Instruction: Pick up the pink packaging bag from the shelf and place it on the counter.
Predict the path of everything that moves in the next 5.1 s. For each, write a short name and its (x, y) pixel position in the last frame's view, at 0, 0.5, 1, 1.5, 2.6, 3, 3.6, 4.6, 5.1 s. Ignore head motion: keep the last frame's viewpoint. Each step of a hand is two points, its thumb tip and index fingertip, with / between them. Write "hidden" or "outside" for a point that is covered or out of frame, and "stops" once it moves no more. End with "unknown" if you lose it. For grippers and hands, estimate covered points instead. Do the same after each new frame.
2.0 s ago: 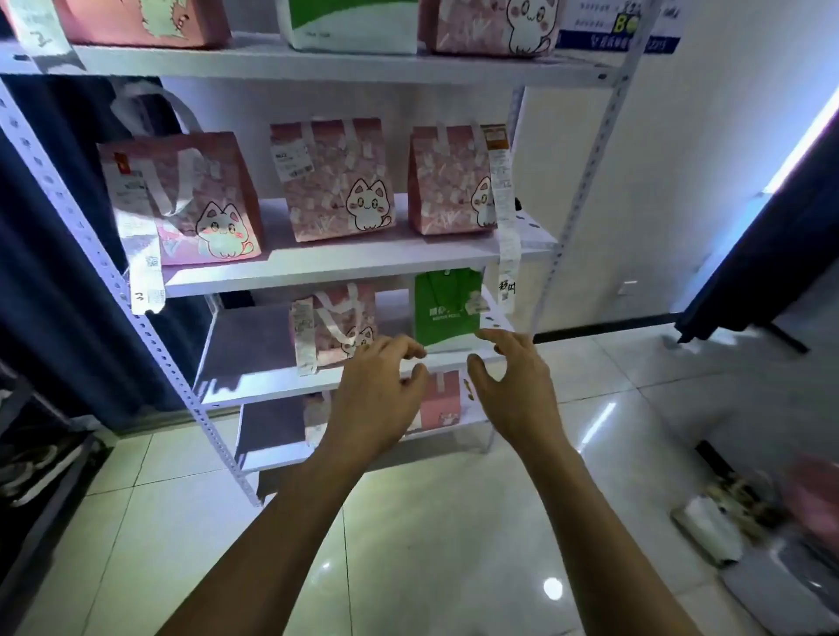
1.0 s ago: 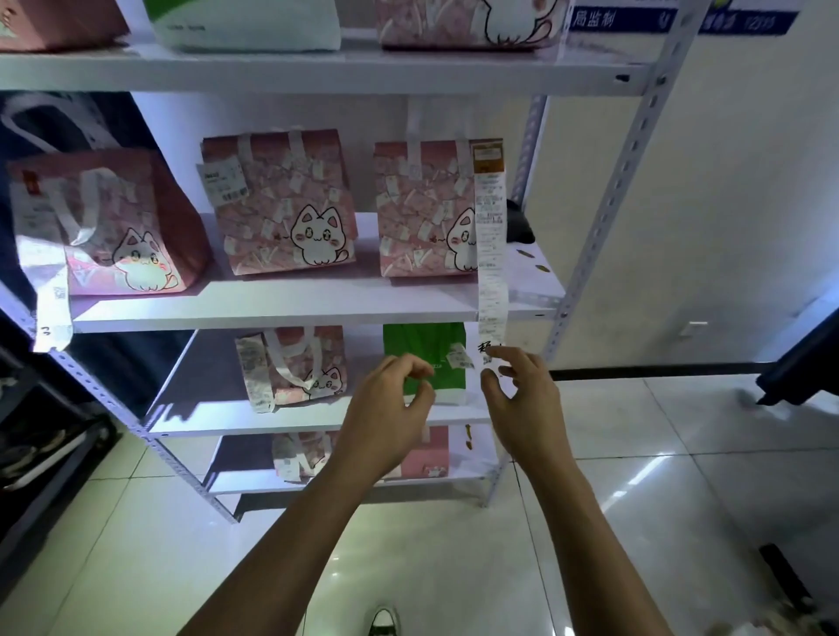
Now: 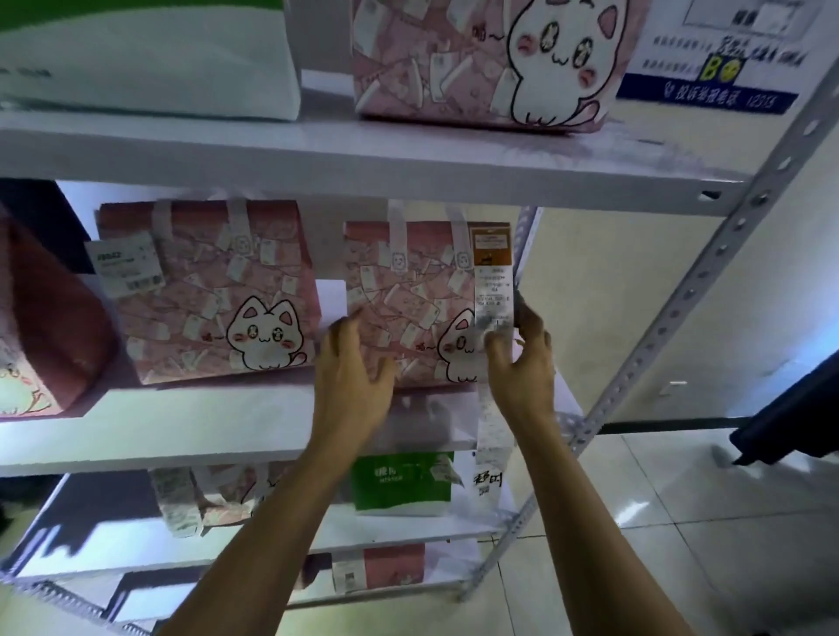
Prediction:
pink cat-print bag with long receipt: (427, 304) (425, 307) (456, 348) (514, 425) outside outside outside outside outside
left hand: (392, 354)/(366, 310) (383, 335)/(361, 306) (392, 371)/(371, 334) (450, 458)/(430, 410) outside outside outside outside outside
right hand: (493, 328)/(518, 303) (485, 341)/(502, 317) (524, 398)/(548, 358) (596, 533)/(651, 462) outside outside outside outside outside

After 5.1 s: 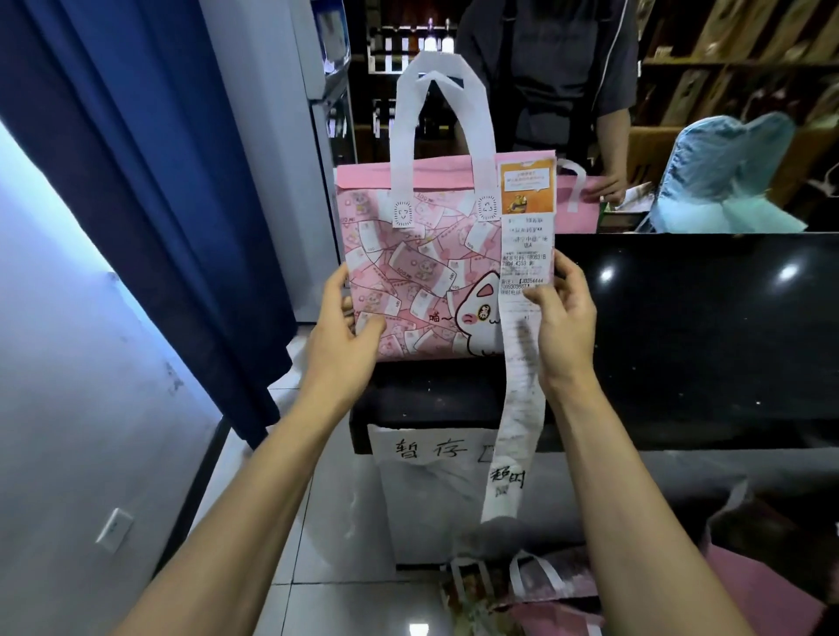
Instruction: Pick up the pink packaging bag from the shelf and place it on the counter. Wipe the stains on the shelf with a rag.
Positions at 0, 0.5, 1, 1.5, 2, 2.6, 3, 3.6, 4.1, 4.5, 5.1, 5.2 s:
pink cat-print bag with long receipt: (444, 257) (462, 243) (467, 238) (466, 239) (466, 239) (466, 239) hidden hidden hidden hidden hidden hidden
left hand: (380, 316)/(359, 260) (390, 296)/(368, 250) (388, 297)/(373, 259) (385, 294)/(383, 263) (320, 333)/(330, 308) outside outside unknown
right hand: (532, 288)/(543, 253) (539, 272)/(546, 252) (546, 282)/(558, 262) (552, 284)/(573, 255) (426, 319)/(424, 292) (47, 422)/(18, 381) outside unknown

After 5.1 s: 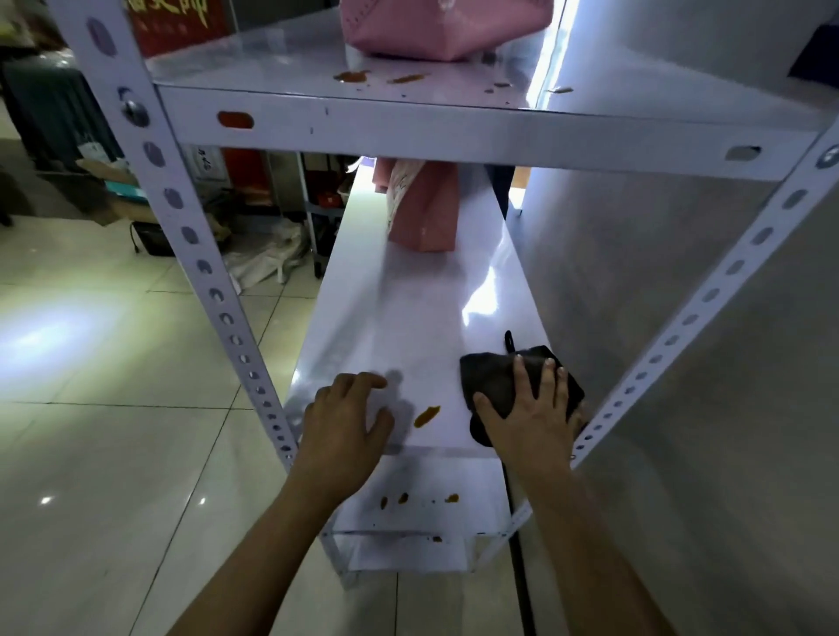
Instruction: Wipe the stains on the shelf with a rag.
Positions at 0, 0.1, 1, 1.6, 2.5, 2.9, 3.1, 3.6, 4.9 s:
dark gray rag: (514, 391) (515, 389) (609, 254) (577, 147) (453, 134) (462, 138) (444, 121) (607, 127) (484, 130)
left hand: (386, 409)/(381, 382) (388, 405)/(384, 377) (286, 267)/(311, 179) (233, 242)/(229, 107) (198, 205)/(219, 89) (218, 223)/(214, 97) (211, 221)/(209, 98) (218, 220)/(217, 106) (227, 215)/(225, 111)
right hand: (480, 394)/(521, 356) (486, 392)/(522, 357) (637, 306)/(688, 167) (584, 81)/(556, 14) (353, 20)/(336, 28) (352, 40)/(334, 45) (339, 25)/(327, 32) (571, 52)/(562, 62) (402, 25)/(399, 60)

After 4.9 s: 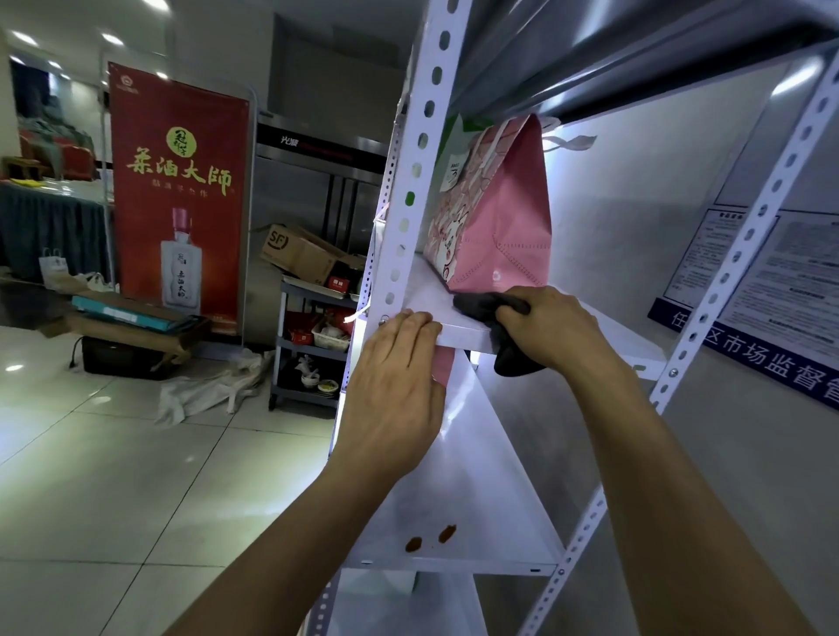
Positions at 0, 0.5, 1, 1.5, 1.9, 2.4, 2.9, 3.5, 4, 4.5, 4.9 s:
dark gray rag: (501, 329) (540, 331) (540, 333) (497, 343) (514, 347) (581, 350) (562, 431) (481, 508) (443, 525) (419, 536) (419, 531)
left hand: (424, 376)/(430, 329) (422, 375)/(433, 331) (426, 379)/(434, 337) (411, 375)/(429, 351) (410, 379)/(428, 355) (412, 380)/(426, 355) (431, 409)/(432, 362) (388, 582)/(395, 526) (367, 610)/(386, 551) (372, 612)/(380, 589) (375, 623)/(380, 587)
right hand: (507, 306)/(495, 312) (543, 304)/(533, 314) (531, 305)/(526, 315) (499, 352)/(498, 315) (517, 338)/(516, 314) (593, 332)/(594, 331) (576, 421)/(576, 402) (487, 497)/(488, 484) (428, 507)/(421, 500) (402, 528)/(395, 518) (398, 524)/(395, 511)

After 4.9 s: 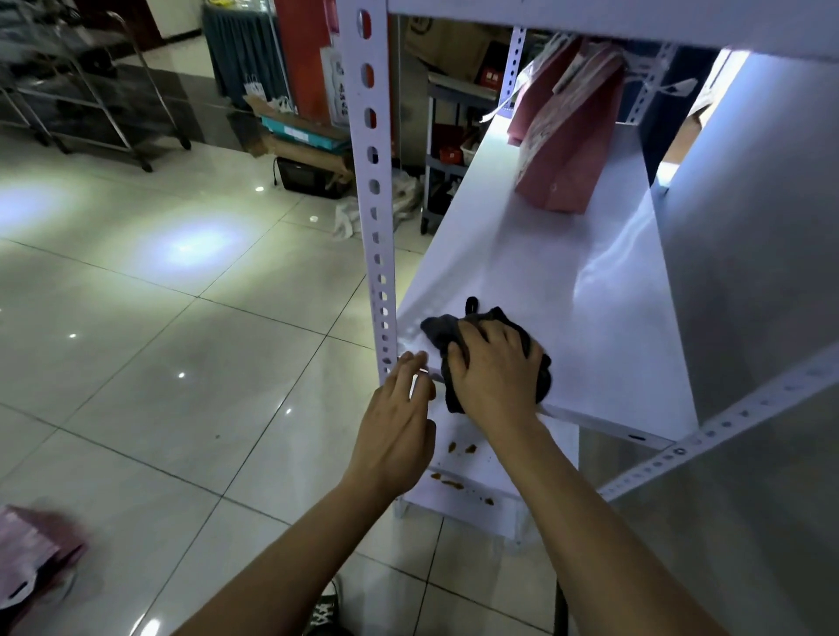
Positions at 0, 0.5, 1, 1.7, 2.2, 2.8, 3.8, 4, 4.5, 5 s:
dark gray rag: (488, 355) (479, 364) (504, 333) (493, 344) (519, 368) (512, 363) (543, 517) (515, 551) (522, 467) (487, 466)
left hand: (414, 423)/(428, 395) (416, 421)/(429, 403) (427, 415)/(427, 415) (423, 407)/(422, 416) (414, 421)/(433, 391) (415, 422)/(432, 380) (397, 516)/(413, 474) (397, 540)/(410, 496) (410, 521)/(418, 476) (408, 504)/(411, 460)
right hand: (462, 343)/(465, 330) (457, 348)/(460, 332) (483, 314)/(488, 304) (468, 332)/(474, 323) (489, 351)/(495, 335) (481, 351)/(492, 328) (539, 502)/(552, 477) (512, 542)/(525, 517) (521, 459)/(534, 441) (475, 456)/(479, 441)

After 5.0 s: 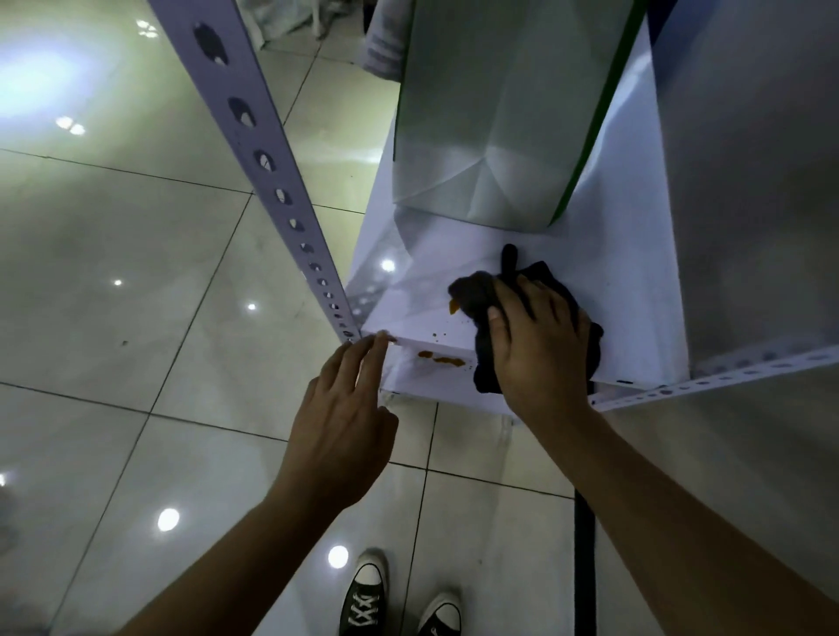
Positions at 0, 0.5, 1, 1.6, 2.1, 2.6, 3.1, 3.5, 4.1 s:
dark gray rag: (524, 328) (455, 334) (450, 307) (468, 312) (556, 319) (584, 330) (591, 331) (580, 379) (527, 487)
left hand: (385, 413)/(380, 335) (371, 413)/(377, 335) (386, 411)/(367, 324) (386, 426)/(377, 331) (389, 426)/(373, 331) (387, 426)/(370, 333) (384, 427)/(372, 334) (402, 440)/(397, 366) (420, 497)/(423, 447)
right hand: (502, 312)/(505, 287) (429, 316)/(431, 289) (422, 295)/(421, 267) (446, 301)/(447, 268) (531, 303)/(540, 272) (558, 316)/(576, 288) (569, 316)/(581, 290) (565, 363)/(579, 345) (534, 467)/(531, 459)

